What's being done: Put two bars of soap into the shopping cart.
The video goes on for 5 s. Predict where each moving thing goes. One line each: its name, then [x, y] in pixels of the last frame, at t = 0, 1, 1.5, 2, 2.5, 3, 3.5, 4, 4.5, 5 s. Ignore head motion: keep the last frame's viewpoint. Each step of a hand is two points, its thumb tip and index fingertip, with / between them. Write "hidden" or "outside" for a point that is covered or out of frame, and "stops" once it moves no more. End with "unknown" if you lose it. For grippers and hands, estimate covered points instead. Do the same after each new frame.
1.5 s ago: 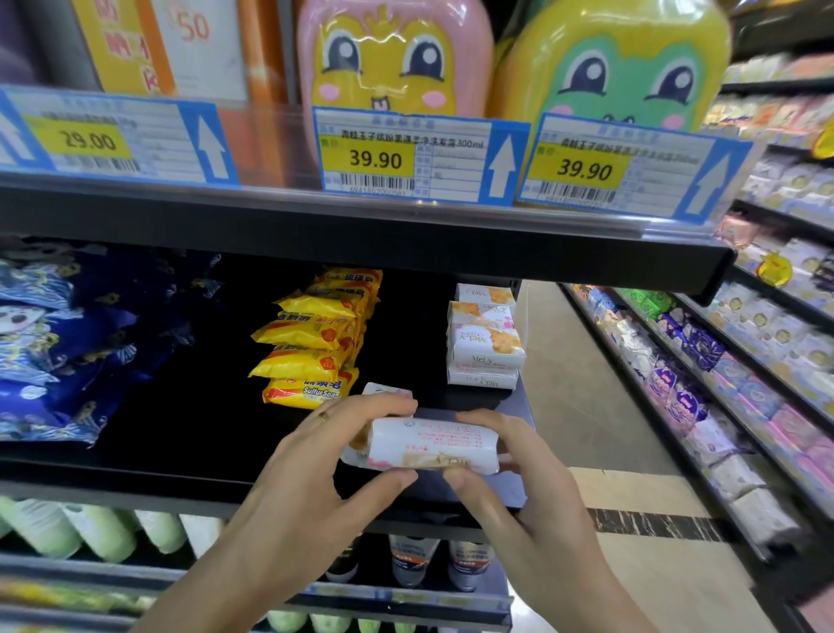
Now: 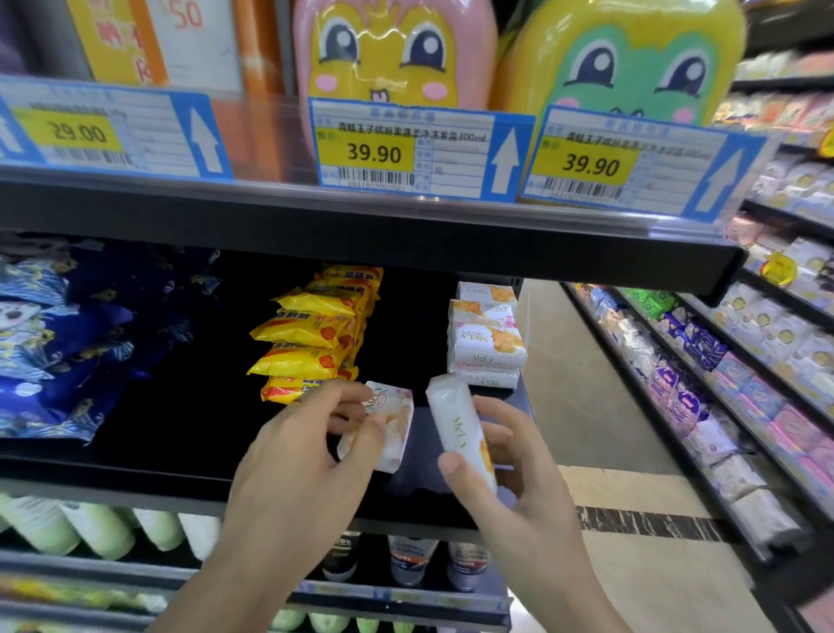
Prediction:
white wrapped soap bar: [460, 431] [469, 414] [488, 432] outside hidden hidden hidden outside outside outside
white wrapped soap bar: [382, 424] [395, 413] [421, 434] outside hidden hidden outside outside outside outside
left hand: [377, 410]/[374, 392] [395, 413]/[384, 384] [422, 431]/[418, 390] [660, 602]/[709, 598] outside unknown
right hand: [444, 468]/[464, 409] [462, 429]/[480, 404] [478, 446]/[499, 424] outside unknown

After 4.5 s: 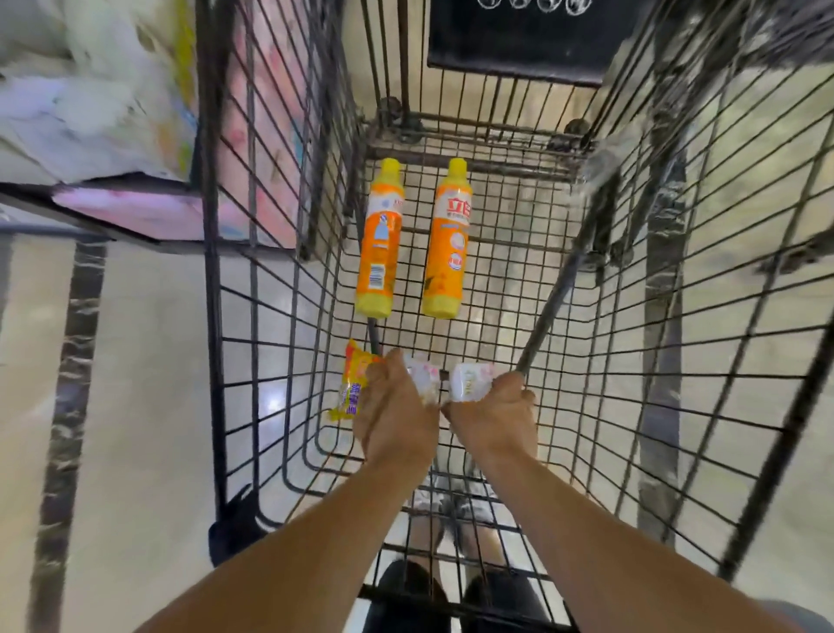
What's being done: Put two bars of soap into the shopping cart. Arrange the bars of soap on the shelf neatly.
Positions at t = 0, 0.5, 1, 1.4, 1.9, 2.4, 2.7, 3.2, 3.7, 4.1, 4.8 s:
white wrapped soap bar: [472, 385] [453, 431] hidden hidden hidden hidden hidden hidden hidden hidden hidden
white wrapped soap bar: [420, 380] [396, 421] hidden hidden hidden hidden hidden hidden hidden hidden hidden
left hand: [435, 399]/[396, 349] [354, 356]/[348, 326] unknown
right hand: [449, 405]/[496, 387] [445, 376]/[448, 387] unknown

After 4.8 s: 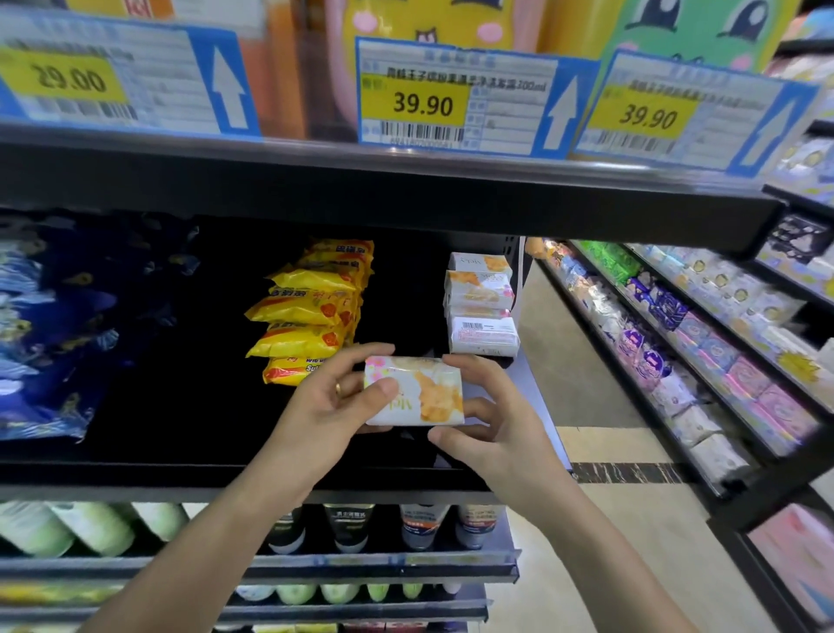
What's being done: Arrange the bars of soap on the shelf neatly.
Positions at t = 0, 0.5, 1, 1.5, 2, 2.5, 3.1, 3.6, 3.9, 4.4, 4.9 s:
left hand: [392, 385]/[394, 350] [364, 435]/[390, 339] [399, 421]/[402, 360] [399, 418]/[399, 369] [393, 403]/[391, 365] [394, 397]/[401, 376] [398, 384]/[412, 384] [389, 389]/[393, 342] [420, 443]/[416, 372] [425, 428]/[419, 393] [417, 393]/[406, 397]
right hand: [433, 431]/[444, 362] [442, 420]/[448, 364] [442, 414]/[442, 369] [439, 405]/[440, 369] [431, 423]/[473, 333] [422, 437]/[490, 328] [436, 437]/[432, 372] [443, 427]/[448, 370] [433, 423]/[437, 379] [429, 420]/[432, 384] [458, 391]/[469, 364]

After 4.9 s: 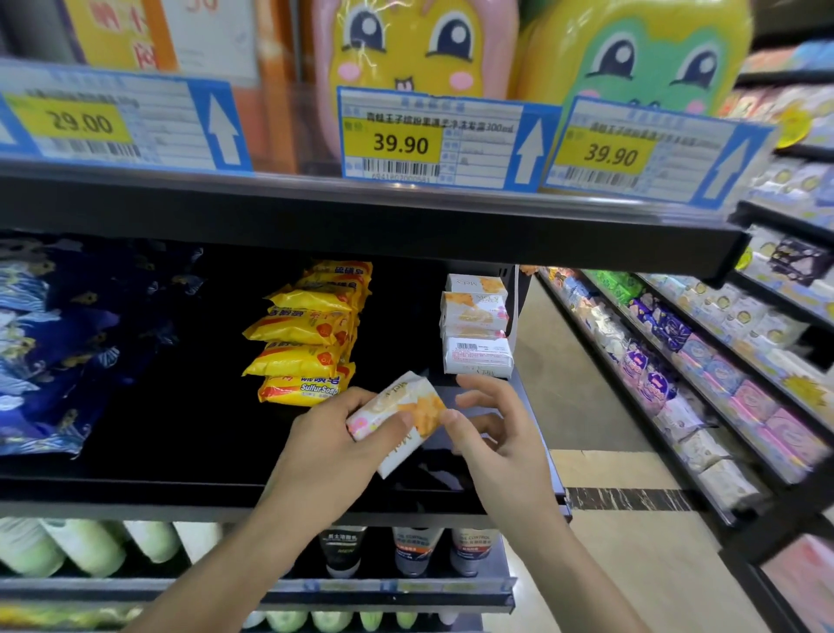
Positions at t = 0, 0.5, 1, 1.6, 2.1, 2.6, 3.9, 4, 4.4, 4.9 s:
white wrapped soap bar: [396, 420] [371, 412] [365, 414] [336, 429] stops
white wrapped soap bar: [477, 355] [467, 354] [463, 381] [431, 406] [411, 413] [410, 417] [400, 426] [400, 422] [407, 443] [395, 451]
left hand: [407, 413]/[398, 417] [375, 422]/[338, 414] [369, 419]/[361, 391] [407, 446]/[401, 362] [386, 457]/[379, 367] [372, 458]/[379, 356] [383, 422]/[389, 403] [380, 409]/[390, 403] [384, 417]/[399, 443] [355, 404]/[386, 458]
right hand: [449, 412]/[459, 385] [471, 381]/[470, 333] [464, 407]/[473, 353] [429, 443]/[451, 351] [443, 446]/[448, 391] [430, 466]/[444, 404] [428, 486]/[447, 382] [432, 481]/[438, 387] [440, 460]/[436, 395] [415, 481]/[418, 432]

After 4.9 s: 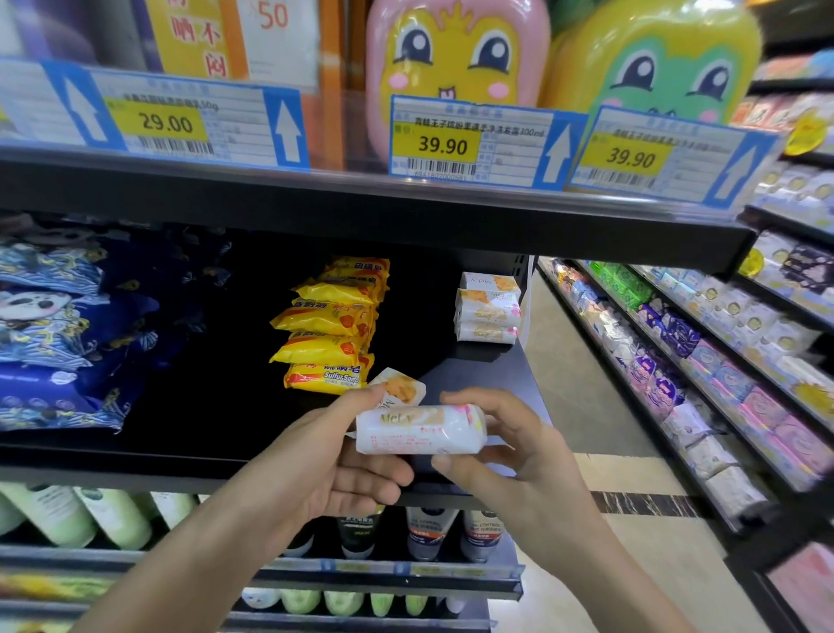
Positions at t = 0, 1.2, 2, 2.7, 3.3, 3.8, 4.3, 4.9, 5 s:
white wrapped soap bar: [394, 395] [401, 401] outside hidden outside outside outside outside outside
white wrapped soap bar: [421, 429] [542, 443] outside hidden hidden outside outside outside outside
left hand: [382, 387]/[408, 439] [409, 420]/[395, 368] outside outside outside outside outside outside outside
right hand: [438, 458]/[443, 412] [553, 432]/[546, 414] outside unknown

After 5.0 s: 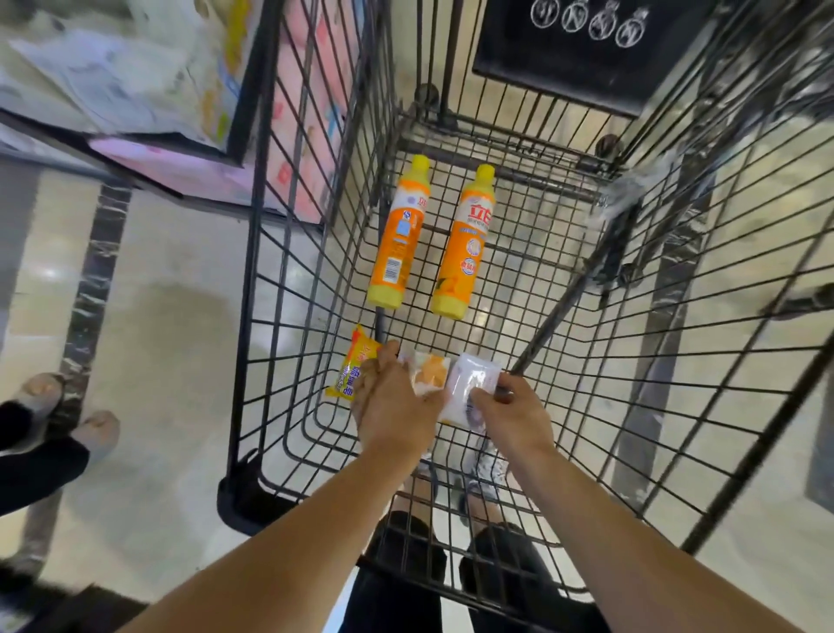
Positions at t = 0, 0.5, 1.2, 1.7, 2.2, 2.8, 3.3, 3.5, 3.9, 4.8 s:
white wrapped soap bar: [427, 373] [422, 394] hidden hidden hidden hidden hidden hidden hidden hidden
left hand: [444, 391]/[393, 342] [404, 391]/[401, 365] unknown

